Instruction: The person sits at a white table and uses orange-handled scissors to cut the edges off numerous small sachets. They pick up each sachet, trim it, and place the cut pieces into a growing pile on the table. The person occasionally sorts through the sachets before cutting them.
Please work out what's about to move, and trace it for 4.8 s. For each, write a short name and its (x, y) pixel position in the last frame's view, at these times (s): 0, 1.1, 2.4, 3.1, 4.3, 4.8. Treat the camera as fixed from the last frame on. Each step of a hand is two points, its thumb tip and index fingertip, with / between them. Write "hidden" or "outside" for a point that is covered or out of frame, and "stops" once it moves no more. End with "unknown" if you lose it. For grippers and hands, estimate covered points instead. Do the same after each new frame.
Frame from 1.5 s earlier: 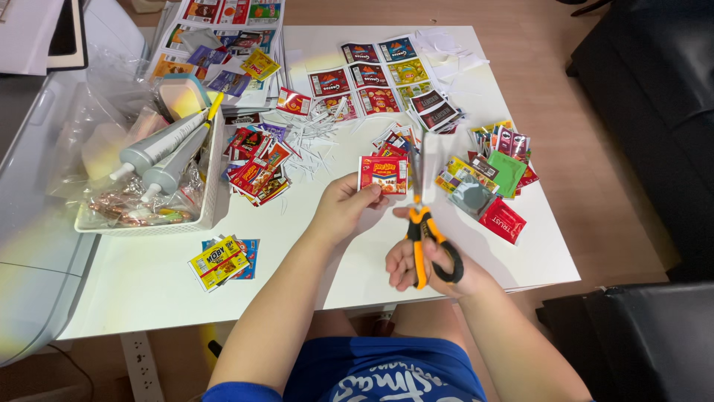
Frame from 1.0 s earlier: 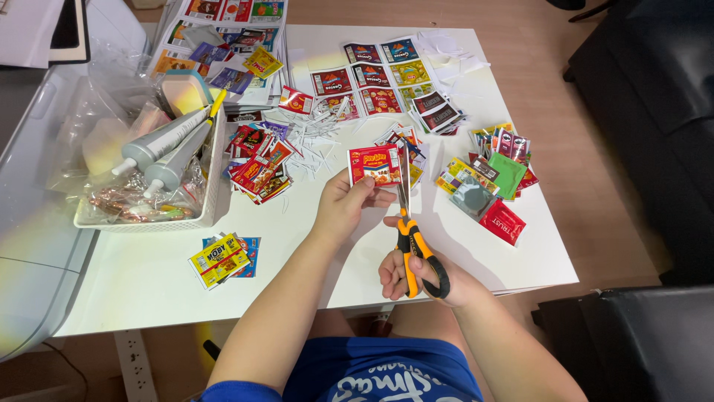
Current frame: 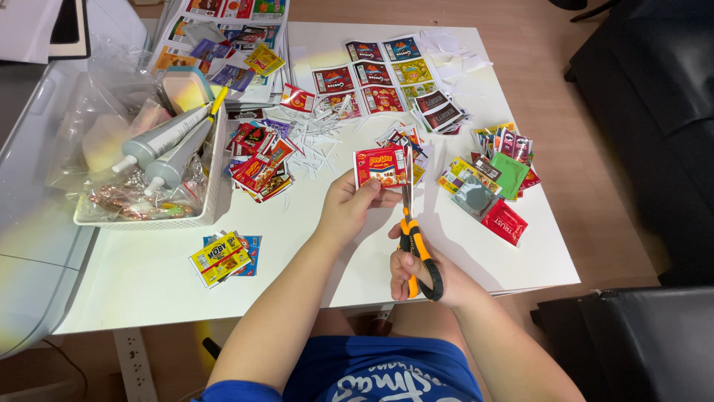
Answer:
orange-handled scissors: (408, 224) (407, 228) (338, 188) (450, 141) (468, 152) (443, 152)
red sachet with yellow lettering: (380, 168) (380, 169) (301, 141) (399, 161) stops
red sachet with orange print: (250, 173) (250, 173) (250, 173) (250, 173) hidden (305, 166)
left hand: (380, 182)/(388, 176) (380, 182)/(388, 176) (304, 150)/(301, 161) (376, 195)/(375, 187) (260, 172)/(236, 148) (305, 158)/(288, 134)
right hand: (405, 255)/(389, 240) (395, 254)/(388, 243) (328, 206)/(328, 212) (412, 159)/(434, 149) (423, 164)/(454, 147) (404, 171)/(425, 152)

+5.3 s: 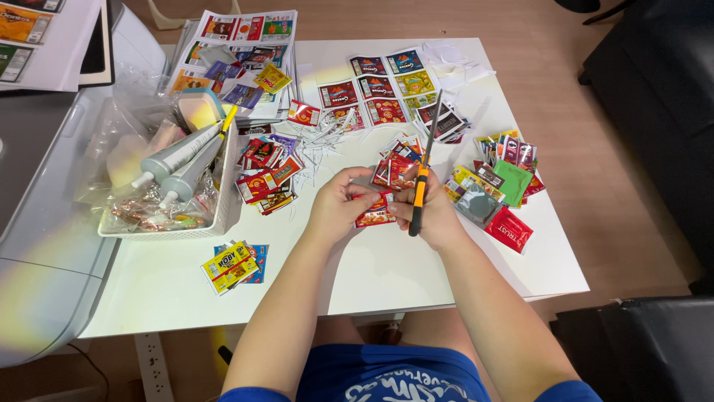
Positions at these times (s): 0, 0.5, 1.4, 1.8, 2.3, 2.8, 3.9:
orange-handled scissors: (424, 171) (468, 161) (465, 161) (460, 162) (453, 162) (451, 164) (444, 164)
red sachet with orange print: (376, 209) (412, 174) (413, 174) (413, 174) (413, 174) (413, 174) hidden
red and white sachet with yellow logo: (257, 186) (257, 186) hidden hidden hidden hidden (384, 184)
left hand: (379, 203)/(370, 173) (314, 169)/(312, 161) (280, 188)/(248, 161) (287, 187)/(251, 156) (286, 188)/(249, 163) (284, 175)/(267, 141) (368, 189)/(358, 160)
right hand: (388, 209)/(404, 181) (425, 176)/(455, 163) (426, 174)/(453, 160) (419, 176)/(445, 159) (413, 179)/(437, 161) (410, 181)/(432, 164) (402, 190)/(421, 165)

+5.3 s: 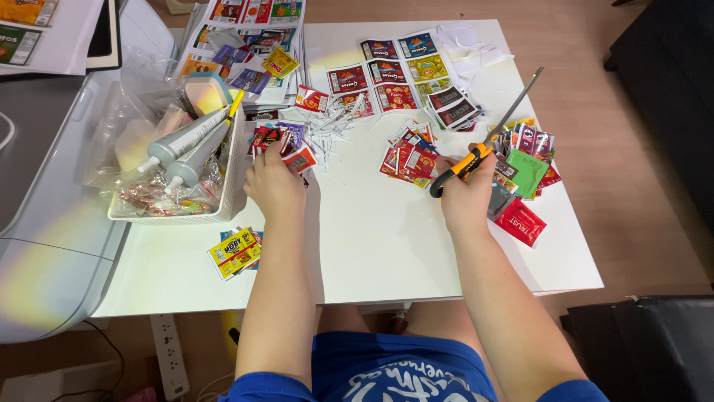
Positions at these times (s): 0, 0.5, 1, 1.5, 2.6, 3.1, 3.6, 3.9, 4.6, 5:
orange-handled scissors: (482, 151) (457, 155) (444, 154) (503, 117) (440, 155) (424, 163) (445, 155) (472, 149) (443, 154) (455, 154)
orange sachet with white border: (298, 161) (384, 184) (389, 182) (450, 113) stops
black and brown sachet: (282, 175) (282, 175) (282, 175) (282, 175) (283, 158) (375, 187) (393, 170) (423, 151) hidden hidden
maroon snack sachet: hidden hidden hidden hidden hidden hidden (356, 169) (358, 168) (388, 182) (389, 180)
red Trust packet: (521, 222) (521, 222) (521, 222) (537, 220) (500, 224) stops
left hand: (290, 171)/(278, 148) (373, 179)/(368, 160) (375, 178)/(373, 161) (366, 179)/(364, 169) (266, 151)/(238, 137) (370, 172)/(364, 164) (335, 154)/(333, 147) (339, 156)/(334, 144) (378, 179)/(371, 157) (370, 175)/(367, 163)
right hand: (436, 162)/(466, 148) (413, 176)/(439, 154) (406, 185)/(427, 158) (463, 126)/(491, 116) (403, 177)/(422, 155) (386, 188)/(406, 163) (402, 175)/(427, 154) (429, 162)/(457, 149) (404, 180)/(424, 156) (413, 175)/(433, 152)

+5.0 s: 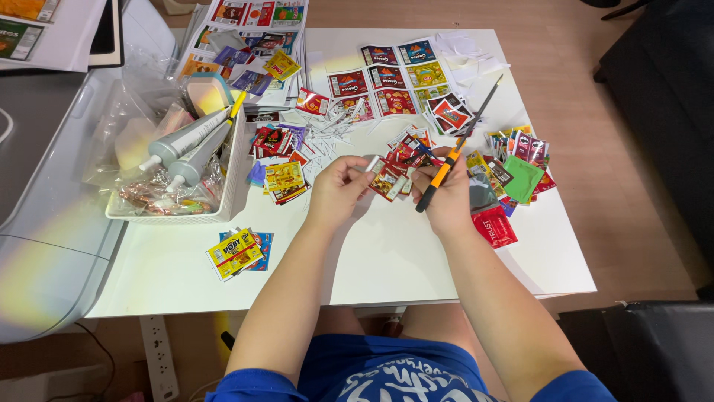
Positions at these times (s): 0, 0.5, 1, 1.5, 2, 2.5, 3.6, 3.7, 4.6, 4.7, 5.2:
orange-handled scissors: (453, 156) (476, 151) (449, 152) (469, 149) (473, 151) (457, 151) (469, 154) (465, 154) (453, 155) (451, 156) (427, 139)
maroon snack sachet: (388, 181) (417, 159) hidden hidden hidden hidden hidden hidden hidden hidden hidden
maroon snack sachet: hidden (350, 148) (389, 170) (417, 159) (415, 167) (415, 167) hidden hidden hidden hidden hidden
yellow snack sachet: (283, 176) (283, 176) (283, 176) (283, 176) (293, 173) (332, 145) (417, 167) stops
orange sachet with white border: hidden hidden hidden hidden hidden hidden hidden (292, 158) (271, 153) (267, 148) (363, 166)
left hand: (369, 176)/(366, 164) (335, 159)/(328, 147) (367, 173)/(372, 163) (325, 162)/(327, 150) (282, 174)/(277, 157) (320, 146)/(322, 154) (303, 159)/(303, 153) (284, 165)/(271, 155) (257, 159)/(245, 140) (254, 153)/(239, 137) (351, 164)/(337, 142)
right hand: (412, 177)/(431, 154) (435, 162)/(460, 149) (410, 173)/(429, 154) (427, 165)/(451, 150) (432, 158)/(457, 148) (416, 171)/(435, 152) (434, 165)/(465, 153) (428, 165)/(465, 150) (418, 170)/(443, 151) (414, 172)/(440, 153) (388, 160)/(409, 143)

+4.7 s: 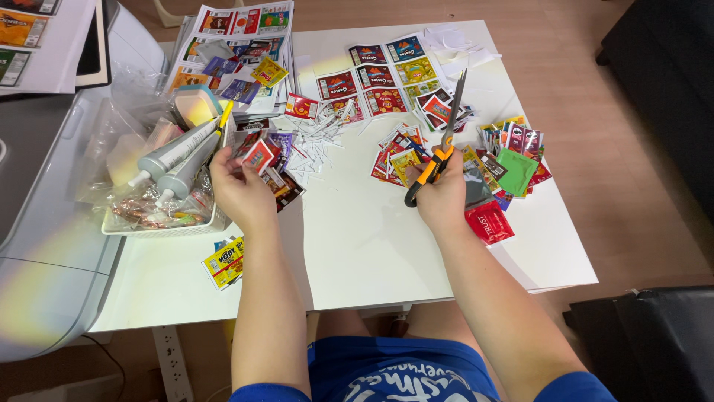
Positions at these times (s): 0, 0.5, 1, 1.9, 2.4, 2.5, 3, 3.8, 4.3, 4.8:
orange-handled scissors: (442, 154) (417, 138) (478, 121) (412, 158) (436, 153) (436, 153) (426, 156) (463, 146) (438, 150) (425, 153)
orange sachet with white border: (258, 156) (353, 169) (421, 130) (441, 113) stops
maroon snack sachet: hidden (344, 196) (348, 186) (368, 184) (388, 172) (389, 172) (372, 172) (407, 151) (396, 159) hidden
yellow snack sachet: hidden hidden hidden hidden hidden hidden hidden (361, 168) (364, 169) (377, 173)
left hand: (245, 163)/(229, 148) (343, 168)/(326, 146) (339, 170)/(326, 153) (359, 165)/(349, 156) (373, 187)/(370, 165) (371, 186)/(369, 166) (356, 184)/(358, 168) (344, 181)/(347, 170) (345, 178)/(347, 169) (359, 178)/(363, 169)
right hand: (406, 172)/(431, 151) (378, 162)/(399, 143) (437, 134)/(460, 126) (371, 183)/(391, 166) (391, 170)/(412, 154) (392, 169)/(412, 155) (387, 175)/(407, 156) (418, 159)/(443, 145) (394, 169)/(423, 144) (390, 177)/(409, 156)

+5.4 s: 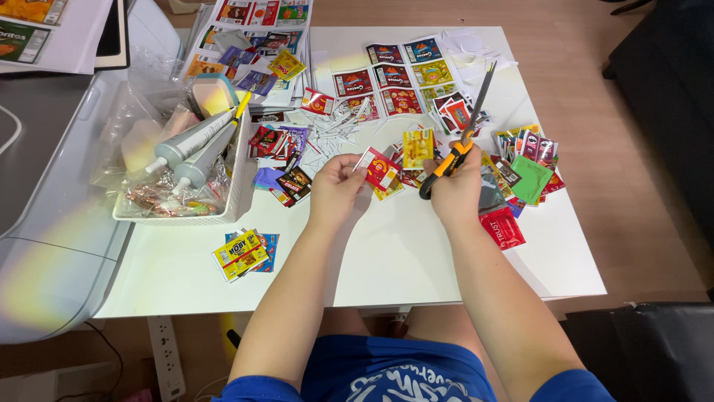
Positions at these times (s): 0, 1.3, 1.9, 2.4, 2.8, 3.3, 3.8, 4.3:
orange-handled scissors: (461, 148) (475, 145) (436, 152) (437, 153) (446, 147) (459, 143) (450, 146) (439, 150)
red and white sachet with yellow logo: (377, 169) (422, 153) (418, 156) (418, 156) hidden hidden hidden hidden
yellow snack sachet: (388, 188) (386, 180) (380, 170) (399, 169) (414, 163) stops
black and brown sachet: (295, 183) (295, 183) (295, 183) (295, 183) (297, 178) (300, 171) (297, 170) (351, 166)
left hand: (363, 171)/(361, 161) (387, 198)/(372, 171) (368, 171)/(369, 168) (396, 185)/(399, 184) (324, 165)/(321, 151) (309, 182)/(288, 162) (304, 184)/(275, 161) (354, 170)/(338, 133)
right hand: (429, 161)/(454, 146) (431, 156)/(459, 144) (403, 169)/(415, 155) (404, 176)/(418, 156) (414, 170)/(434, 149) (429, 160)/(457, 143) (416, 165)/(440, 142) (401, 174)/(420, 147)

